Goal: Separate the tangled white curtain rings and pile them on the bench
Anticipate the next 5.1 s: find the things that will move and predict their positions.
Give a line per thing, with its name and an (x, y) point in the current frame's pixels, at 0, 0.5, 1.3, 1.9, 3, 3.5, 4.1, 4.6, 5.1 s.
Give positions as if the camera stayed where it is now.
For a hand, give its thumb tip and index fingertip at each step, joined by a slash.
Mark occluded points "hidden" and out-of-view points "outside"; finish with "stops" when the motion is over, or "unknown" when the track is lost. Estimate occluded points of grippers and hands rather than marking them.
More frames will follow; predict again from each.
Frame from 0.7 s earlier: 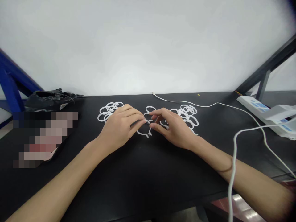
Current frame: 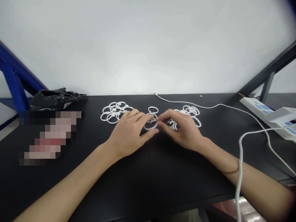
white curtain ring: (150, 123) (155, 130) hidden hidden hidden hidden hidden hidden hidden
white curtain ring: (151, 117) (151, 117) (151, 117) (151, 117) (155, 122) (150, 126) (151, 128) hidden hidden
white curtain ring: (153, 110) (153, 110) (153, 110) (153, 110) (153, 110) (153, 110) (153, 110) (153, 110) (156, 119)
left hand: (156, 129)/(154, 118) (162, 140)/(157, 127) (127, 106)/(124, 97) (115, 102)/(117, 96) (153, 125)/(150, 127) (157, 128)/(151, 128) (157, 132)/(155, 123) (128, 107)/(128, 101) (127, 108)/(129, 101)
right hand: (160, 124)/(159, 124) (158, 129)/(164, 130) (156, 125)/(155, 120) (157, 123)/(155, 120) (162, 120)/(155, 119) (158, 123)/(155, 123) (160, 123)/(156, 125) (157, 123)/(155, 114) (159, 125)/(159, 123)

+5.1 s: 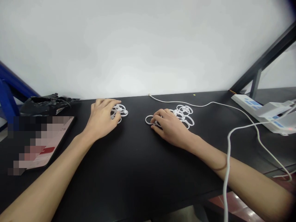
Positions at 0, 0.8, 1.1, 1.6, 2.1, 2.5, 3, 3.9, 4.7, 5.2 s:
white curtain ring: (150, 120) (143, 125) (143, 128) hidden hidden hidden hidden hidden hidden hidden
white curtain ring: hidden hidden hidden (161, 121) (161, 121) (161, 121) (159, 121) (159, 119) (148, 127) (136, 114)
left hand: (119, 111)/(122, 104) (145, 131)/(145, 118) (147, 133)/(146, 121) (118, 113)/(115, 105) (119, 115)/(117, 108) (119, 115)/(117, 109) (120, 116)/(119, 110) (135, 120)/(135, 110) (149, 132)/(148, 121) (139, 118)/(136, 110)
right hand: (153, 125)/(152, 124) (150, 124)/(146, 123) (152, 124)/(148, 127) (157, 119)/(156, 113) (161, 118)/(163, 115) (165, 116)/(165, 118) (164, 120)/(159, 119) (157, 118)/(157, 118) (152, 128)/(147, 124) (152, 120)/(151, 109)

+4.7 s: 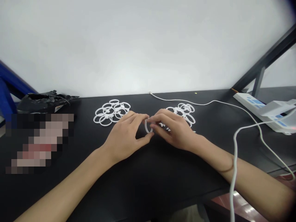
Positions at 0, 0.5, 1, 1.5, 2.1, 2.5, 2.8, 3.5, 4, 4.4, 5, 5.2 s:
white curtain ring: (149, 126) (137, 113) (130, 113) stops
white curtain ring: hidden (162, 119) (162, 119) (160, 119) (147, 121) (147, 123) (147, 123) hidden hidden hidden hidden hidden
white curtain ring: hidden hidden hidden hidden hidden hidden hidden (170, 111) (167, 112) (154, 119) (150, 121) (151, 121)
white curtain ring: hidden hidden hidden hidden hidden hidden hidden hidden (168, 113) (155, 123) (152, 123) (152, 124)
left hand: (150, 131)/(149, 119) (140, 117)/(137, 108) (131, 114)/(127, 105) (130, 114)/(128, 105) (149, 127)/(149, 113) (151, 131)/(147, 119) (153, 130)/(149, 117) (115, 106)/(112, 101) (124, 108)/(124, 101) (151, 128)/(152, 114) (152, 125)/(150, 116) (149, 122)/(150, 116)
right hand: (153, 126)/(148, 123) (154, 119)/(153, 107) (158, 121)/(158, 113) (162, 122)/(162, 122) (156, 123)/(151, 122) (155, 124)/(150, 122) (156, 121)/(152, 121) (168, 113)/(174, 113) (169, 114)/(167, 113) (155, 127)/(152, 121) (152, 130)/(151, 119) (150, 132)/(151, 117)

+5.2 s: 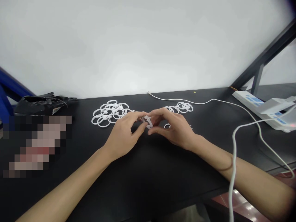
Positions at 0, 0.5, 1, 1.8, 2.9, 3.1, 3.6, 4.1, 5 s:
white curtain ring: (148, 121) (146, 122) (139, 119) (142, 128) hidden hidden hidden hidden hidden
white curtain ring: (149, 125) (140, 132) (148, 121) hidden (145, 121) (145, 121) (145, 121) (146, 123) (141, 126)
left hand: (146, 122)/(148, 117) (142, 117)/(145, 119) (138, 113)/(139, 116) (141, 121)/(143, 117) (133, 120)/(126, 110) (127, 124)/(121, 114) (125, 124)/(123, 113) (123, 125)/(124, 112) (145, 133)/(144, 119)
right hand: (148, 132)/(148, 117) (146, 134)/(149, 131) (150, 118)/(153, 122) (150, 125)/(147, 118) (149, 126)/(148, 117) (149, 128)/(147, 122) (151, 126)/(149, 124) (152, 125)/(152, 125) (147, 127)/(145, 125)

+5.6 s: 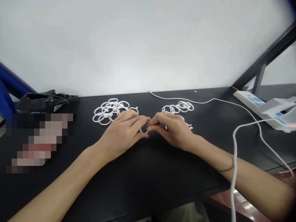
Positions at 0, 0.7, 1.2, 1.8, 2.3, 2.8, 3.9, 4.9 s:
white curtain ring: (166, 110) (165, 111) (165, 112) (159, 108) (148, 118) (136, 127) (137, 130) (105, 123)
left hand: (148, 133)/(147, 122) (122, 126)/(123, 115) (118, 125)/(121, 113) (114, 127)/(120, 114) (124, 130)/(125, 112) (139, 134)/(139, 119) (142, 136)/(141, 122) (110, 128)/(115, 117)
right hand: (149, 128)/(150, 130) (164, 115)/(166, 114) (164, 115)/(165, 116) (160, 113)/(161, 113) (151, 122)/(152, 124) (142, 135)/(142, 133) (143, 134)/(143, 130) (146, 126)/(145, 117)

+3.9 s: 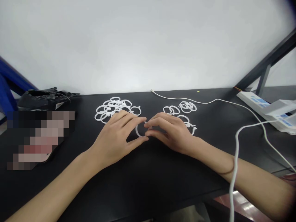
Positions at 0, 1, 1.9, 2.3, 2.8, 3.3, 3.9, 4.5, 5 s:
white curtain ring: (142, 129) (108, 121) hidden hidden hidden hidden hidden hidden hidden
white curtain ring: (168, 110) (168, 110) (168, 110) (167, 110) (162, 113) (145, 126) (143, 130) (142, 133) hidden
white curtain ring: (174, 110) (174, 110) (174, 110) (173, 111) (164, 114) (148, 126) (159, 125) stops
left hand: (146, 135)/(145, 121) (113, 126)/(118, 115) (107, 121)/(120, 111) (118, 120)/(122, 109) (122, 119)/(126, 111) (150, 136)/(147, 115) (148, 134)/(148, 120) (149, 136)/(148, 126) (119, 123)/(118, 114)
right hand: (147, 133)/(147, 129) (150, 126)/(148, 116) (167, 109)/(166, 107) (168, 113)/(167, 109) (163, 111)/(163, 112) (150, 126)/(150, 126) (146, 134)/(149, 124) (148, 130)/(150, 133) (159, 116)/(158, 117)

